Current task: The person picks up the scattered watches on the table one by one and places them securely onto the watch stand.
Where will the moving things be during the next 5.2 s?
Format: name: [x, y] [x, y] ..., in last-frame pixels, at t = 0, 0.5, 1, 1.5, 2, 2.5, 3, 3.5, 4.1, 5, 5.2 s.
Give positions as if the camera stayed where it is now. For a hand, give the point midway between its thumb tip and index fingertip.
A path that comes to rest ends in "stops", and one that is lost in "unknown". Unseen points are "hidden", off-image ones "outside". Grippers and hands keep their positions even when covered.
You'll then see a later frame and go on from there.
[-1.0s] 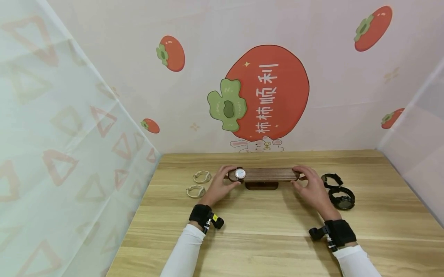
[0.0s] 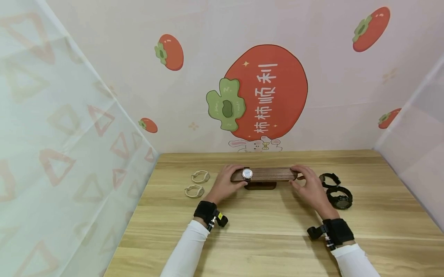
white-faced watch with dark brown strap: [247, 175] [249, 174] [251, 175] [253, 175] stops
left hand: [243, 175] [245, 175] [247, 175] [250, 175] [253, 176] [254, 175] [252, 175] [237, 167] [213, 165] [204, 177] [204, 177]

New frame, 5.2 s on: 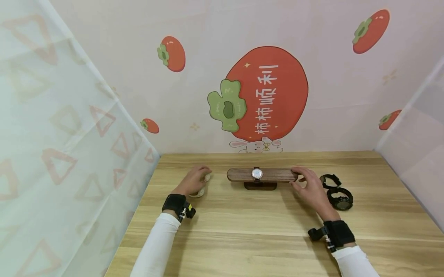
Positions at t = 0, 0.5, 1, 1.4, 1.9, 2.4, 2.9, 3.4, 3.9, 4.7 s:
cream watch: [207, 177] [207, 177] [206, 176] [207, 175] [208, 174] [211, 174] [213, 174] [217, 175] [221, 175] [227, 175]
left hand: [205, 177] [204, 177] [203, 177] [203, 175] [206, 173] [210, 174] [212, 174] [215, 175] [220, 175] [226, 176]

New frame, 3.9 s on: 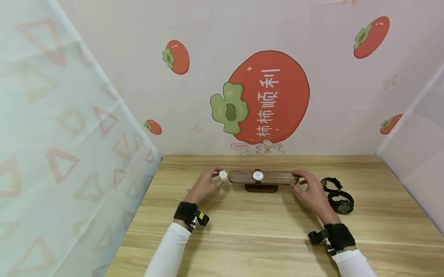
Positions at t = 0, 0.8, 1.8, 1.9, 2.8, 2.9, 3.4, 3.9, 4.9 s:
cream watch: [223, 175] [228, 176] [233, 175] [234, 175] [235, 176] [235, 175] [236, 176] [237, 176] [241, 176]
left hand: [221, 177] [227, 177] [232, 177] [232, 177] [232, 176] [232, 176] [233, 177] [235, 178] [239, 177]

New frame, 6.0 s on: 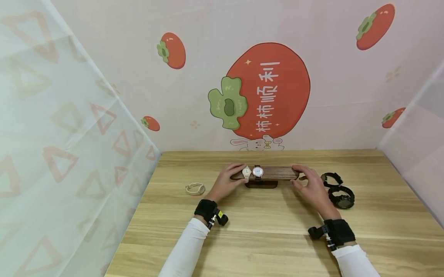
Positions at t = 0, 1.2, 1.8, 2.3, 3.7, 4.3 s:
left hand: [244, 174] [240, 173] [218, 176] [204, 184] [201, 190] [201, 190]

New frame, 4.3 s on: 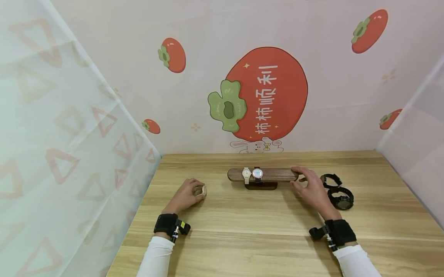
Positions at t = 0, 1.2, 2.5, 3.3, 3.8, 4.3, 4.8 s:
cream watch: [203, 190] [213, 183] [225, 175] [228, 174] [230, 174] stops
left hand: [201, 192] [211, 183] [224, 176] [227, 175] [229, 174] stops

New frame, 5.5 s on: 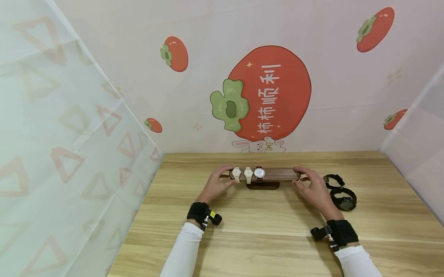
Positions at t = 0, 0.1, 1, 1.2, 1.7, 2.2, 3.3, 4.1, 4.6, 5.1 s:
right hand: [292, 176] [292, 176] [291, 176] [291, 176] [291, 176] [291, 176] [311, 176] [321, 183] stops

